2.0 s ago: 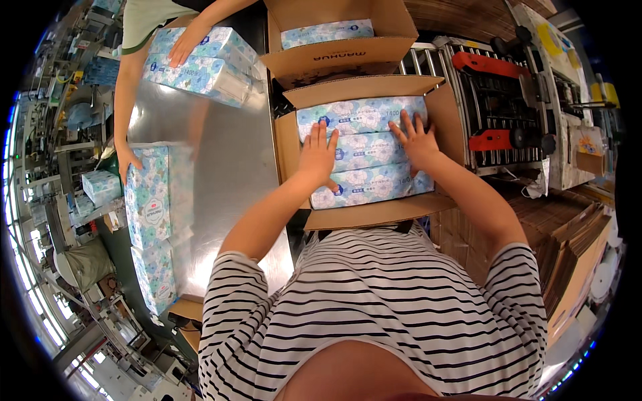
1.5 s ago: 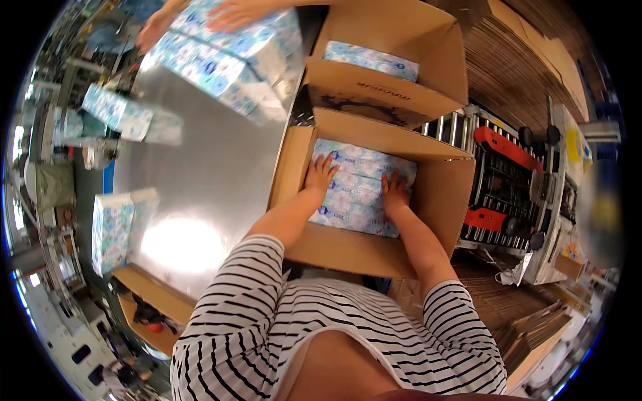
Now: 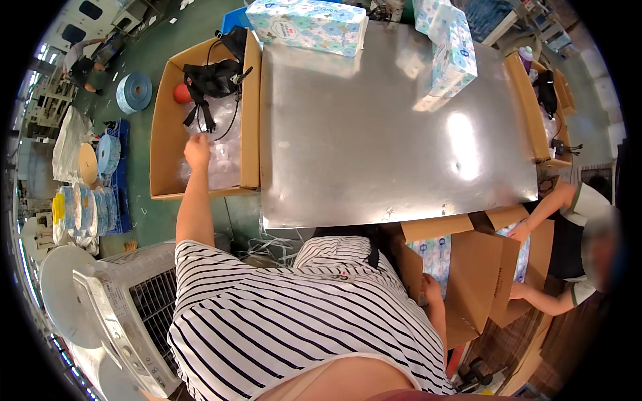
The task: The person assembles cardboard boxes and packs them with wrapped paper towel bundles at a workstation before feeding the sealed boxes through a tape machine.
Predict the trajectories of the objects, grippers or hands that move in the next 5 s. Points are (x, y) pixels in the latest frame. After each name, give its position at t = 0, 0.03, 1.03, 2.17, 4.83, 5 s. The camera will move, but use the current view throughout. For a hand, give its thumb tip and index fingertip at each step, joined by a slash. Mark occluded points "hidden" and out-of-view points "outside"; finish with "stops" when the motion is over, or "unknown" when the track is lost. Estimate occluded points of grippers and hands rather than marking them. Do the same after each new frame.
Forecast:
three floral paper towel packs: hidden hidden (479, 74) (456, 37) (501, 360) (487, 346)
left hand: (204, 136)/(204, 135) (201, 130)/(203, 128) (440, 266)/(446, 257) (438, 48)/(422, 21) (496, 310)/(522, 284) (528, 344)/(526, 313)
right hand: (420, 277)/(420, 274) (425, 276)/(424, 272) (443, 318)/(435, 311) (469, 72)/(477, 79) unknown

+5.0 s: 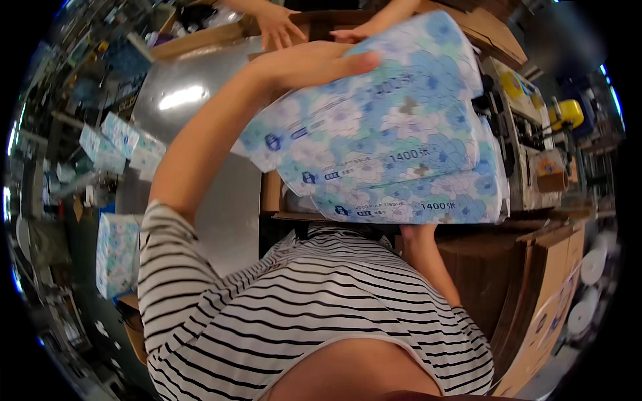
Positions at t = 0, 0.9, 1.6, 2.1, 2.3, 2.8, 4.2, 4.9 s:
brown cardboard box: (331, 200) (331, 200) (331, 200) (377, 158) (376, 162) (406, 158) (422, 135) (490, 129)
three floral paper towel packs: (376, 135) (348, 157) (350, 164) (359, 167) (360, 170) (389, 167) hidden hidden
left hand: (372, 70)/(356, 66) (319, 190)/(328, 140) (319, 188)/(317, 149) (288, 158)/(274, 144) (274, 159)/(263, 156) (355, 183)/(348, 182) (324, 153)/(312, 151) (424, 118)/(411, 115)
right hand: (437, 187)/(417, 175) (376, 161)/(389, 138) (360, 168)/(376, 146) (423, 186)/(427, 188) (421, 183)/(428, 182) (382, 236)/(394, 195) (403, 135)/(411, 144) (451, 127)/(465, 123)

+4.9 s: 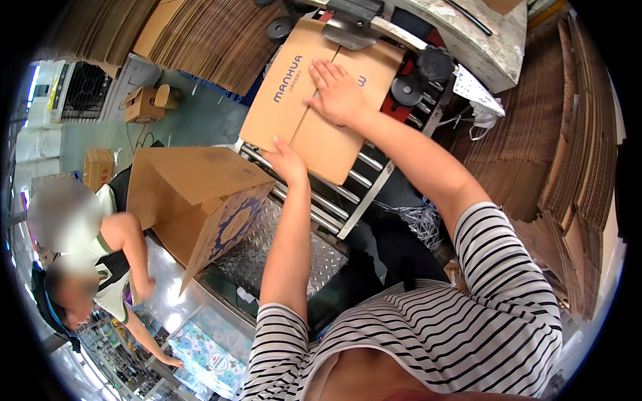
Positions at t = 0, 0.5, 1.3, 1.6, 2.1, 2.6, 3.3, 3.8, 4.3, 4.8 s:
brown cardboard box: (321, 100) (368, 101) (368, 101) (368, 101) hidden hidden hidden hidden hidden hidden
brown cardboard box: hidden (610, 197) hidden hidden outside outside (262, 344) (278, 327) (308, 282) (299, 279)
left hand: (275, 136)/(268, 143) (337, 194)/(348, 191) (328, 257)/(340, 252) (315, 276)/(328, 271) (221, 345)/(227, 320) (189, 371)/(184, 341) (208, 355)/(172, 331) (204, 346)/(177, 327) (292, 321)/(261, 304) (322, 302)/(307, 278)
right hand: (307, 100)/(313, 67) (406, 238)/(407, 218) (575, 298)/(589, 290) unknown

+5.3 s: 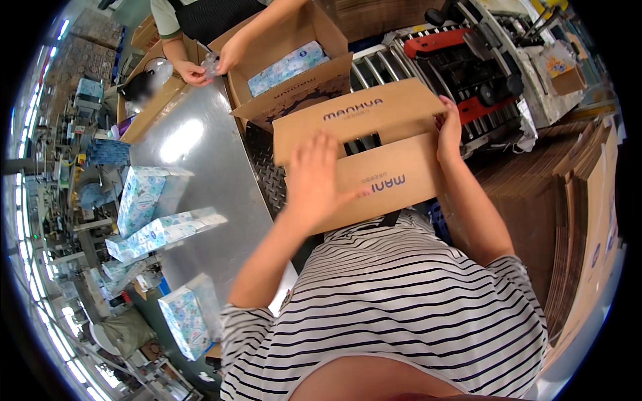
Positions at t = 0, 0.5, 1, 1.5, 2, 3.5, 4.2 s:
brown cardboard box: (361, 155) (309, 163) (393, 134) (319, 169) (357, 155) (294, 160) (294, 160)
three floral paper towel packs: hidden hidden hidden hidden (140, 241) (149, 245) (177, 262)
left hand: (359, 187)/(333, 135) (247, 186)/(227, 167) (293, 165)/(303, 152) (282, 194)/(262, 167) (290, 193)/(281, 175) (146, 249)/(135, 260) (205, 266)/(190, 284)
right hand: (449, 105)/(439, 99) (391, 153)/(381, 161) (521, 125)/(500, 111) (367, 155)/(362, 125) (449, 136)/(437, 123) (271, 233)/(255, 223) (199, 245)/(203, 231)

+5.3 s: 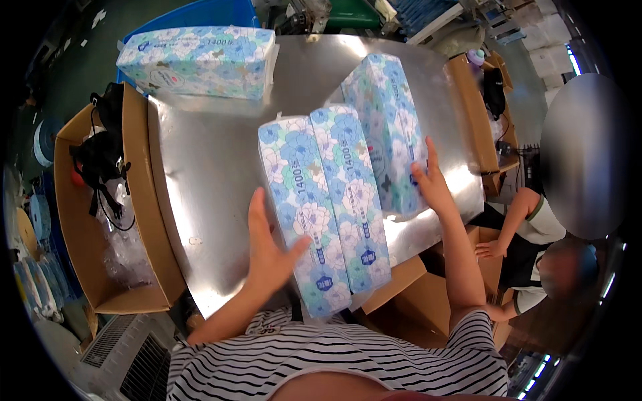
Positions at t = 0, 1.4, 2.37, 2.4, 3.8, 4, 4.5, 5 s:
three floral paper towel packs: (341, 190) (464, 365) (401, 344) (400, 341) (378, 315) stops
left hand: (305, 234)/(267, 195) (424, 371)/(471, 326) (421, 343)/(417, 315) (419, 341)/(417, 313) (384, 325)/(386, 314) (257, 212)/(250, 198) (162, 239)/(156, 235) (108, 215)/(108, 214)
right hand: (409, 164)/(428, 138) (440, 377)/(437, 358) (384, 387)/(395, 377) (378, 379)/(394, 372) (360, 310)/(368, 298) (366, 313)/(368, 303) (376, 308)/(378, 301) (382, 311)/(381, 305)

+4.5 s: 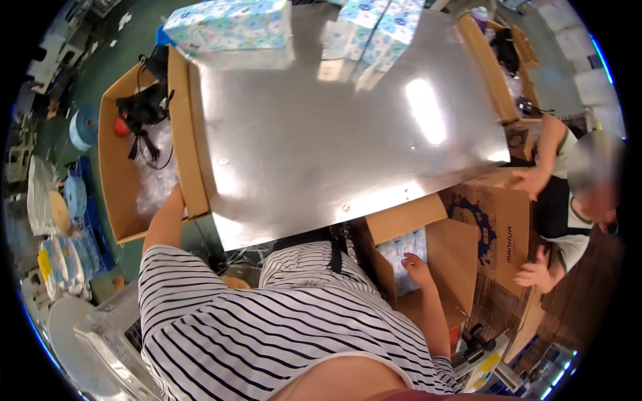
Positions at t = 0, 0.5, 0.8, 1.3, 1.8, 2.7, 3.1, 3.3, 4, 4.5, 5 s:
three floral paper towel packs: hidden (362, 20) (362, 20) (362, 20) (362, 20) (371, 96) (354, 149) (369, 136) (413, 216) (484, 337) (416, 288)
small clear plastic packet: hidden (142, 154) (251, 119) hidden hidden hidden hidden hidden hidden hidden hidden
left hand: (195, 187)/(190, 185) (146, 156)/(146, 157) (234, 127)/(248, 125) (410, 268)/(405, 255) (422, 88)/(422, 69) (334, 141)/(306, 88) (315, 121)/(315, 124) (312, 151)/(314, 127) (351, 226)/(360, 193) (505, 346)/(526, 303) (474, 302)/(467, 275)
right hand: (402, 262)/(405, 256) (408, 267)/(408, 263) (433, 252)/(429, 246) (427, 283)/(433, 278) (434, 205)/(437, 199) (404, 170)/(412, 158) (423, 140)/(411, 139) (435, 147)/(422, 144) (467, 271)/(453, 250) (437, 373)/(449, 356) (379, 340)/(365, 334)

